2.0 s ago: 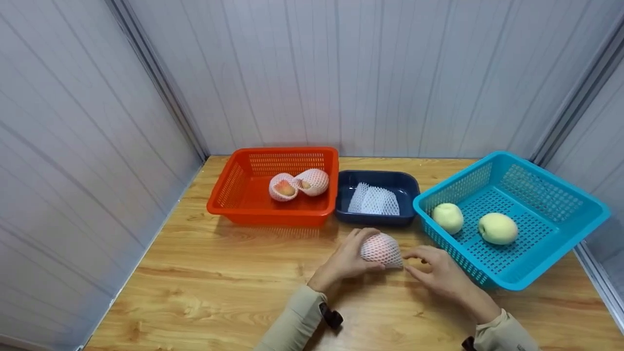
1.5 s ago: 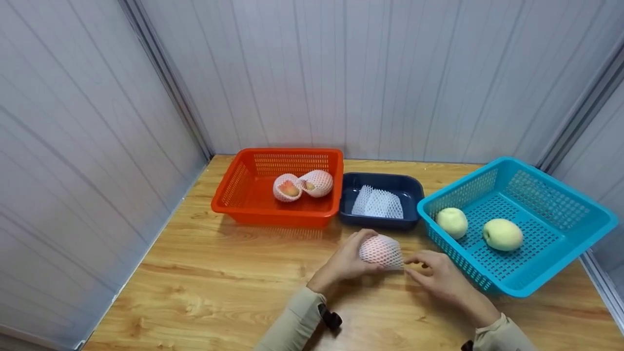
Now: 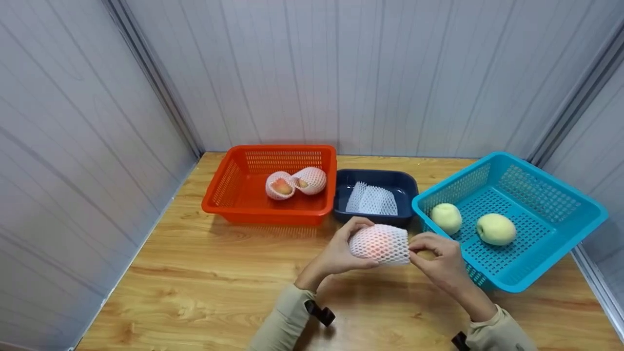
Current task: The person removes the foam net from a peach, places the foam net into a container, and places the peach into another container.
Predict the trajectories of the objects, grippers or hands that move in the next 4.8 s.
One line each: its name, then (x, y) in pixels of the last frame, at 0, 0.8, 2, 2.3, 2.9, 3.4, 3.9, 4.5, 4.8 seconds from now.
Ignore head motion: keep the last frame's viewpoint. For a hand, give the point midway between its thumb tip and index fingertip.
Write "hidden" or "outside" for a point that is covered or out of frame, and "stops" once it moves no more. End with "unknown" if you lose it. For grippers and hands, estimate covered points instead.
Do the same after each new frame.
pink and yellow peach: (371, 244) (377, 250) (381, 250) (381, 251) (385, 255) (391, 257) (400, 257) (410, 259) (411, 258)
white foam net: (379, 245) (385, 252) (385, 252) (384, 253) (377, 255) (374, 253) (370, 254) (364, 252) (361, 247)
left hand: (372, 243) (376, 249) (361, 244) (365, 237) (360, 242) (357, 239) (353, 239) (347, 237) (343, 233)
right hand: (403, 249) (382, 250) (386, 251) (385, 254) (389, 257) (393, 257) (401, 259) (411, 260) (412, 259)

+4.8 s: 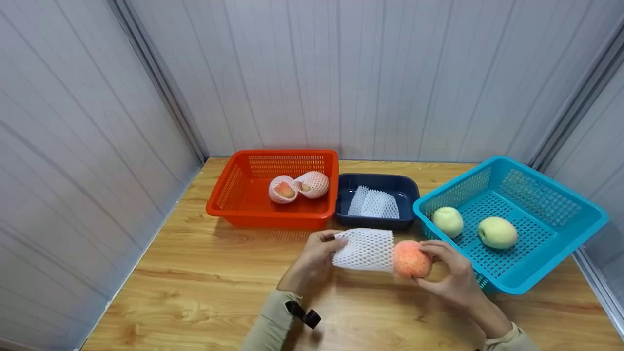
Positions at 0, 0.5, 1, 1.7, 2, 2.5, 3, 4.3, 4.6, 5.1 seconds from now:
pink and yellow peach: (412, 260) (412, 263) (414, 264) (417, 267) (414, 265) (411, 266) (414, 267) (414, 267) (416, 266) (428, 259)
white foam net: (364, 250) (358, 220) (362, 191) (371, 178) (372, 182) (369, 194) (372, 198) (368, 200) stops
left hand: (345, 236) (335, 216) (345, 200) (363, 192) (367, 195) (364, 203) (367, 209) (375, 217) (375, 217) (383, 216)
right hand: (414, 261) (415, 264) (416, 266) (419, 267) (416, 267) (414, 267) (417, 268) (416, 268) (417, 268) (432, 259)

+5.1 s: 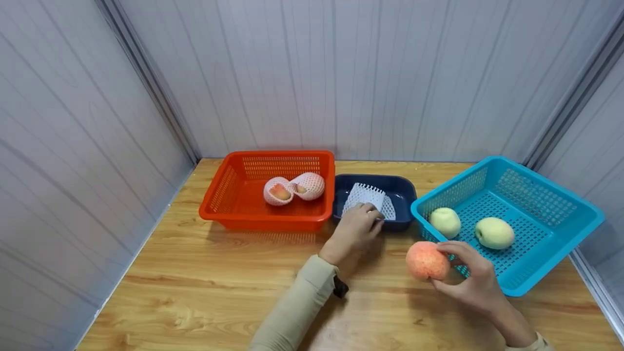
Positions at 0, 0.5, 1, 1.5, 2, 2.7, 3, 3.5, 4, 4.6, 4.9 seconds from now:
pink and yellow peach: (427, 261) (461, 242) (474, 232) (473, 235) (474, 237) (472, 243) (471, 245) (469, 246) stops
left hand: (380, 218) (412, 225) (434, 237) stops
right hand: (431, 262) (457, 239) (470, 228) (465, 228) (466, 229) (462, 236) (461, 239) (457, 238) (455, 235) (445, 231) (442, 242)

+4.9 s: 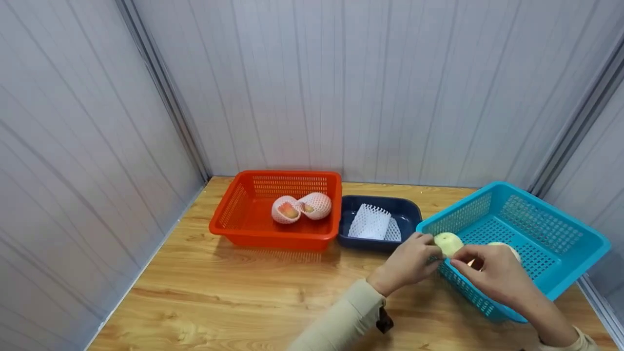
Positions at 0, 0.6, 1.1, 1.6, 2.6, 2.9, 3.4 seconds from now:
left hand: (439, 258) (424, 265) (384, 278) (349, 263) (308, 239) (300, 221) (289, 200)
right hand: (447, 262) (446, 281) (422, 295) (377, 276) (322, 235) stops

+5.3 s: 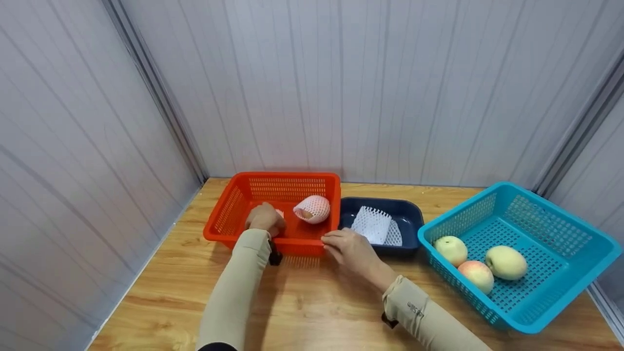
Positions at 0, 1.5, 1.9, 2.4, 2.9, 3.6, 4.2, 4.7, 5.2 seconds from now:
pink and yellow peach: (271, 220) (296, 212) (308, 216) (330, 238) (352, 261) (369, 271) stops
white foam net: (273, 219) (298, 209) (311, 212) (333, 234) (357, 259) (374, 269) (376, 271) (374, 271) (370, 269)
left hand: (272, 218) (293, 212) (304, 214) (326, 235) (350, 259) (368, 269) (370, 269) (371, 273) (367, 266)
right hand: (319, 241) (320, 241) (331, 244) (372, 255) (392, 266) (402, 275) stops

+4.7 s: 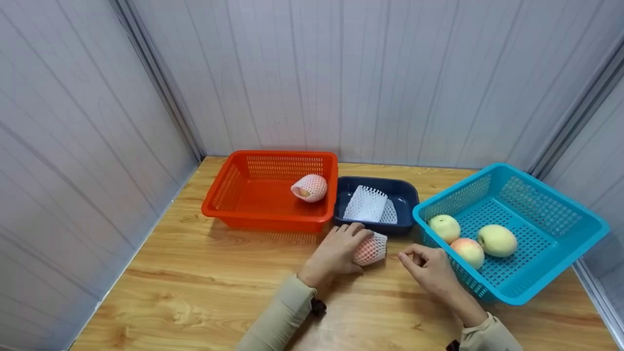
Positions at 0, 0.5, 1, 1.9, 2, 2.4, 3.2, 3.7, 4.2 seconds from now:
left hand: (366, 250) (362, 242) (352, 238) (333, 246) (331, 245) (335, 239) (356, 244) stops

